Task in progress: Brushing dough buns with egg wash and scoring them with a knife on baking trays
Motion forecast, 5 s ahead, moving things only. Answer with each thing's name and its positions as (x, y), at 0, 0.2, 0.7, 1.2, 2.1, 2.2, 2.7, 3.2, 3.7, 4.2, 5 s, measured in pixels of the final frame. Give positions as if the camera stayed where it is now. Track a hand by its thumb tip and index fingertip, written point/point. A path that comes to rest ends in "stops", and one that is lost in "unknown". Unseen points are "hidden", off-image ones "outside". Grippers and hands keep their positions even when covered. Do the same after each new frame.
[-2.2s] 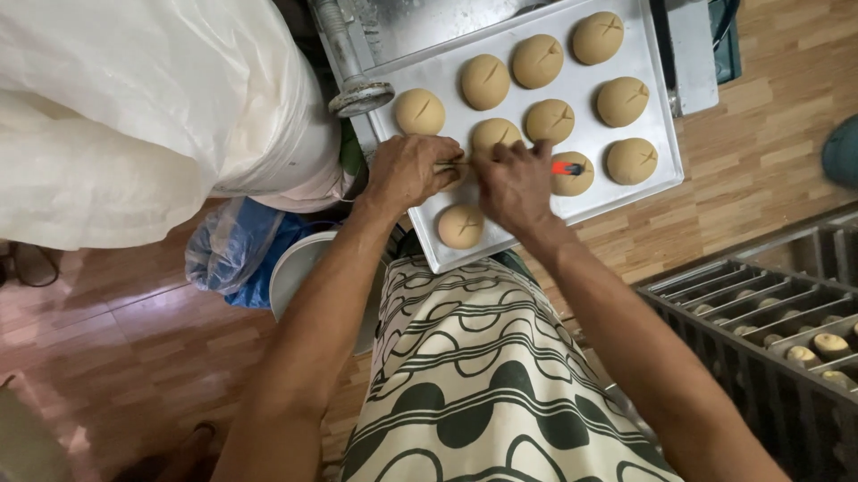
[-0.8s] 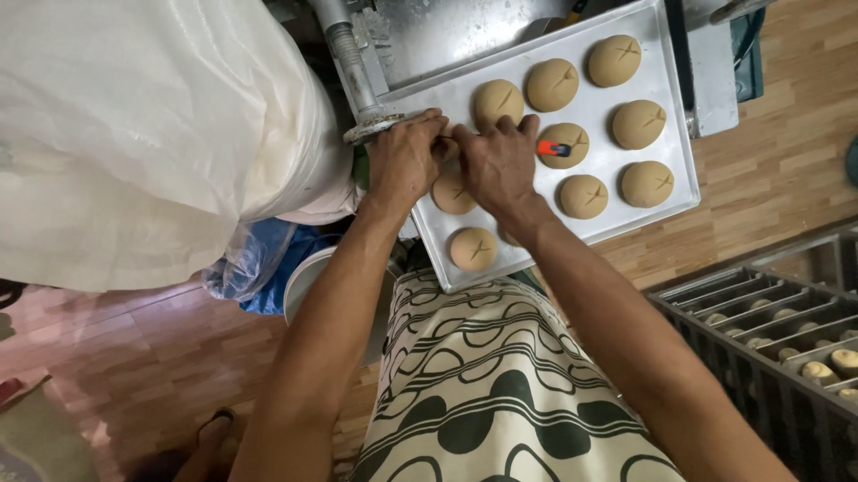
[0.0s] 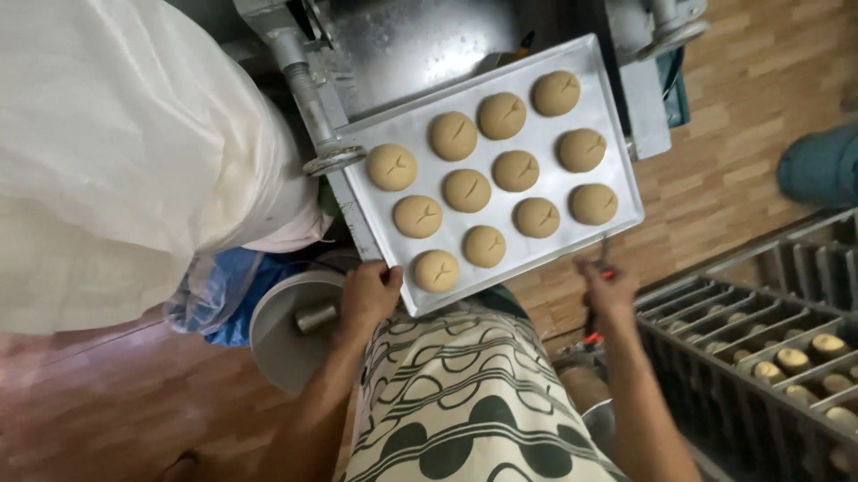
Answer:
metal baking tray with dough buns: (488, 177) (492, 185) (487, 231) (480, 225) (468, 193) stops
orange and black utility knife: (599, 288) (575, 287) (601, 267) (587, 175) (566, 143) (570, 141) (587, 147) (445, 111) (457, 123) (440, 125) (436, 123)
left hand: (396, 265)/(392, 283) (409, 281)/(406, 295) (454, 337)/(439, 330) (484, 353)/(469, 344) (461, 346)/(444, 330) (465, 338)/(441, 326) (395, 283)/(379, 274) (396, 173)/(380, 141) (409, 187)/(372, 159) (374, 159)/(374, 102) (372, 143)/(377, 103)
right hand: (579, 258)/(587, 270) (561, 256)/(568, 259) (581, 250)/(580, 234) (574, 170)/(572, 166) (552, 126)/(552, 129) (551, 126)/(552, 126) (551, 116)/(556, 127) (416, 137)/(427, 141) (430, 151)/(434, 142) (400, 151)/(408, 139) (415, 136)/(408, 137)

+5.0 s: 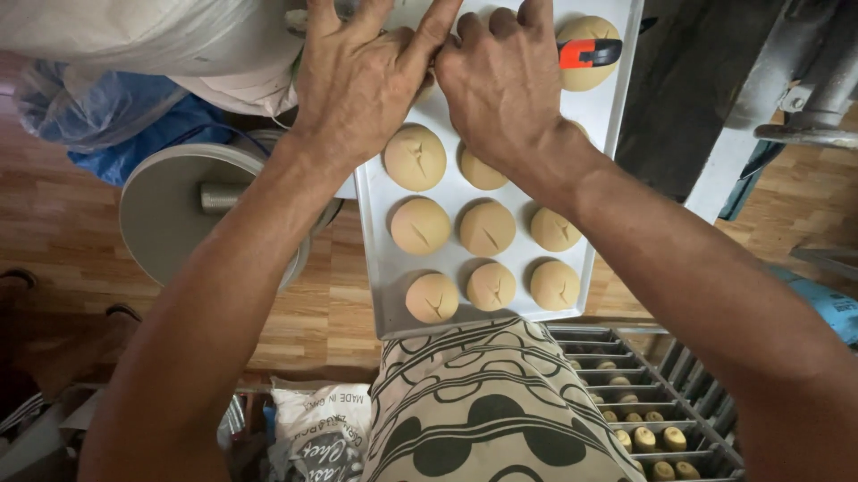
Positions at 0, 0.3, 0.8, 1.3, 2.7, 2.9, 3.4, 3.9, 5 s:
orange and black utility knife: (516, 62) (655, 46) (610, 93) (551, 72) (636, 34) (623, 34) (653, 29) (734, 53) (766, 89)
left hand: (415, 34)/outside (401, 44)/outside (413, 89)/outside (407, 77)/outside (536, 73)/outside (533, 66)/outside (527, 64)/outside (528, 63)/outside (532, 58)/outside
right hand: (477, 61)/(468, 57) (568, 52)/(591, 41) (545, 93)/(564, 84) (508, 70)/(512, 80) (560, 40)/(584, 47) (562, 34)/(574, 44) (581, 40)/(599, 38) (662, 50)/(674, 42) (692, 73)/(704, 54)

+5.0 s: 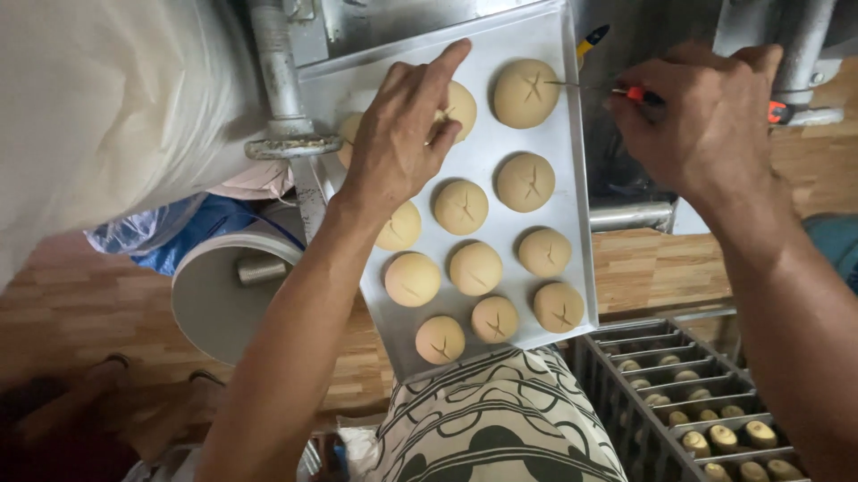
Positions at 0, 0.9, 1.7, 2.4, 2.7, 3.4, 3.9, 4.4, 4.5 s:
orange and black utility knife: (690, 102) (566, 52) (576, 55) (653, 71) (644, 63) (783, 53) (694, 84) (639, 167) (629, 168)
left hand: (456, 127)/(463, 45) (445, 129)/(444, 32) (438, 123)/(452, 47) (548, 116)/(549, 45) (567, 100)/(556, 72) (552, 106)/(559, 66) (544, 101)/(546, 83) (544, 211)/(570, 129) (545, 206)/(564, 120)
right hand: (615, 100)/(622, 80) (502, 70)/(521, 80) (510, 76)/(533, 68) (583, 88)/(595, 77) (577, 81)/(591, 82) (687, 60)/(697, 40) (629, 94)/(641, 84) (584, 180)/(601, 179) (575, 180)/(598, 182)

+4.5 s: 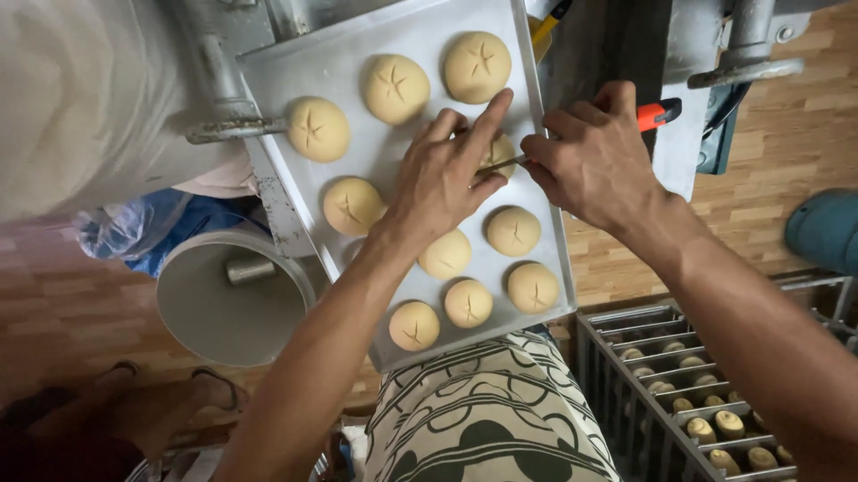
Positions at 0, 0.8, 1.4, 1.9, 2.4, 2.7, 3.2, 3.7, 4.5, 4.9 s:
orange and black utility knife: (579, 141) (591, 135) (638, 164) (610, 150) (599, 156) (571, 174) (502, 175) (521, 160) (517, 183) (510, 182)
left hand: (503, 186)/(506, 94) (502, 173)/(513, 99) (463, 195)/(462, 139) (490, 182)/(496, 138) (485, 186)/(490, 152) (434, 214)/(435, 163) (436, 203)/(428, 185) (429, 197)/(427, 185) (392, 235)/(380, 195) (406, 232)/(394, 196)
right hand: (528, 156)/(550, 157) (542, 148)/(554, 152) (582, 169)/(584, 152) (561, 156)/(567, 148) (551, 164)/(553, 154) (525, 184)/(528, 178) (451, 190)/(462, 188) (468, 177)/(475, 168) (475, 190)/(483, 186) (467, 188)/(475, 185)

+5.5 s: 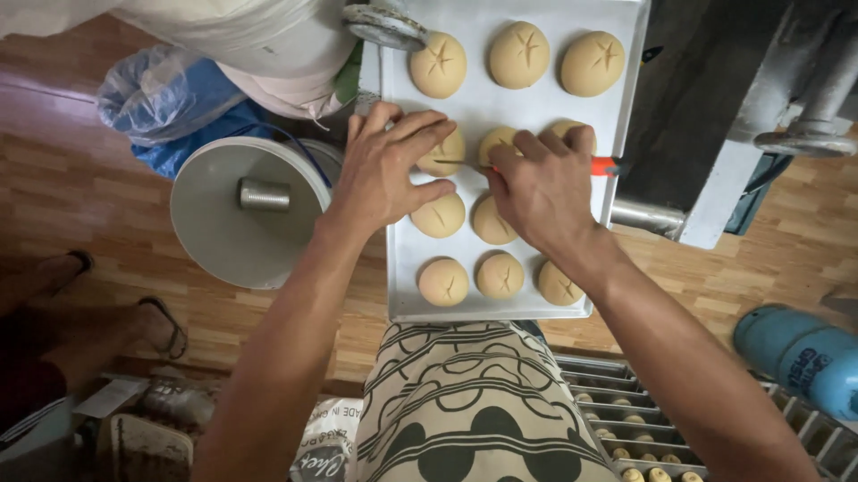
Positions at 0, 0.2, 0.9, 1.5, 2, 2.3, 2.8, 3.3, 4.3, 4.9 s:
orange and black utility knife: (534, 166) (516, 145) (607, 122) (542, 149) (517, 209) (504, 193) (500, 201) (500, 201) (575, 231) (502, 195)
left hand: (449, 191)/(453, 129) (457, 166)/(456, 120) (449, 164)/(453, 132) (445, 171)/(449, 138) (431, 234)/(440, 200) (451, 236)/(443, 199) (454, 232)/(451, 201) (455, 234)/(446, 193) (448, 231)/(454, 209) (454, 238)/(447, 192)
right hand: (491, 170)/(494, 162) (473, 151)/(485, 152) (553, 126)/(571, 135) (500, 154)/(504, 149) (479, 218)/(483, 214) (467, 214)/(470, 209) (462, 214)/(470, 213) (463, 214)/(469, 212) (522, 226)/(532, 226) (459, 210)/(470, 212)

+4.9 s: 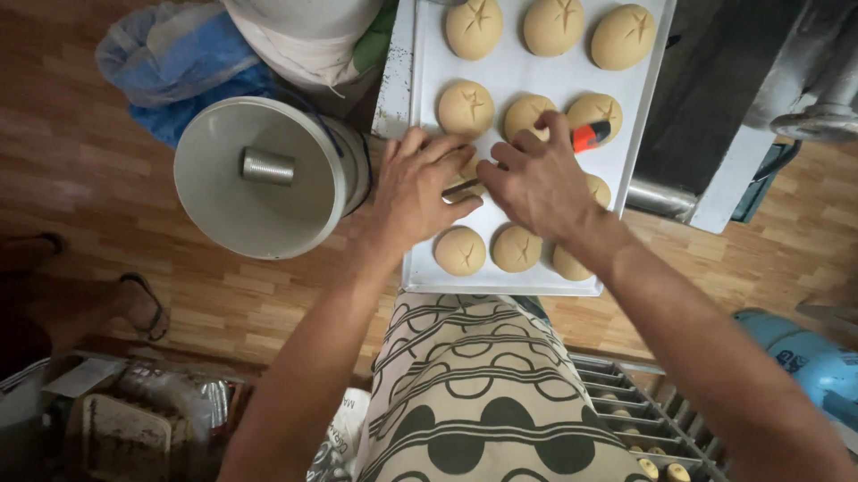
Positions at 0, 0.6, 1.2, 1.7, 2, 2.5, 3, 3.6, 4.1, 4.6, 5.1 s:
orange and black utility knife: (531, 159) (553, 124) (680, 167) (568, 190) (564, 188) (580, 192) (607, 180) (590, 161) (593, 154) (671, 143) (597, 204)
left hand: (479, 201)/(476, 154) (478, 183)/(474, 163) (476, 191)/(472, 187) (474, 200)/(475, 164) (475, 199)/(477, 167) (475, 200)/(477, 175) (539, 220)/(542, 170) (546, 204)/(541, 165) (544, 201)/(540, 175) (536, 220)/(533, 161) (542, 215)/(548, 179)
right hand: (486, 173)/(498, 175) (524, 145)/(527, 144) (634, 165)/(632, 159) (528, 194)/(534, 189) (528, 190)/(531, 192) (541, 197)/(547, 191) (571, 191)/(577, 195) (553, 179)/(557, 188) (551, 177)/(556, 183) (622, 159)/(641, 167) (555, 206)/(559, 204)

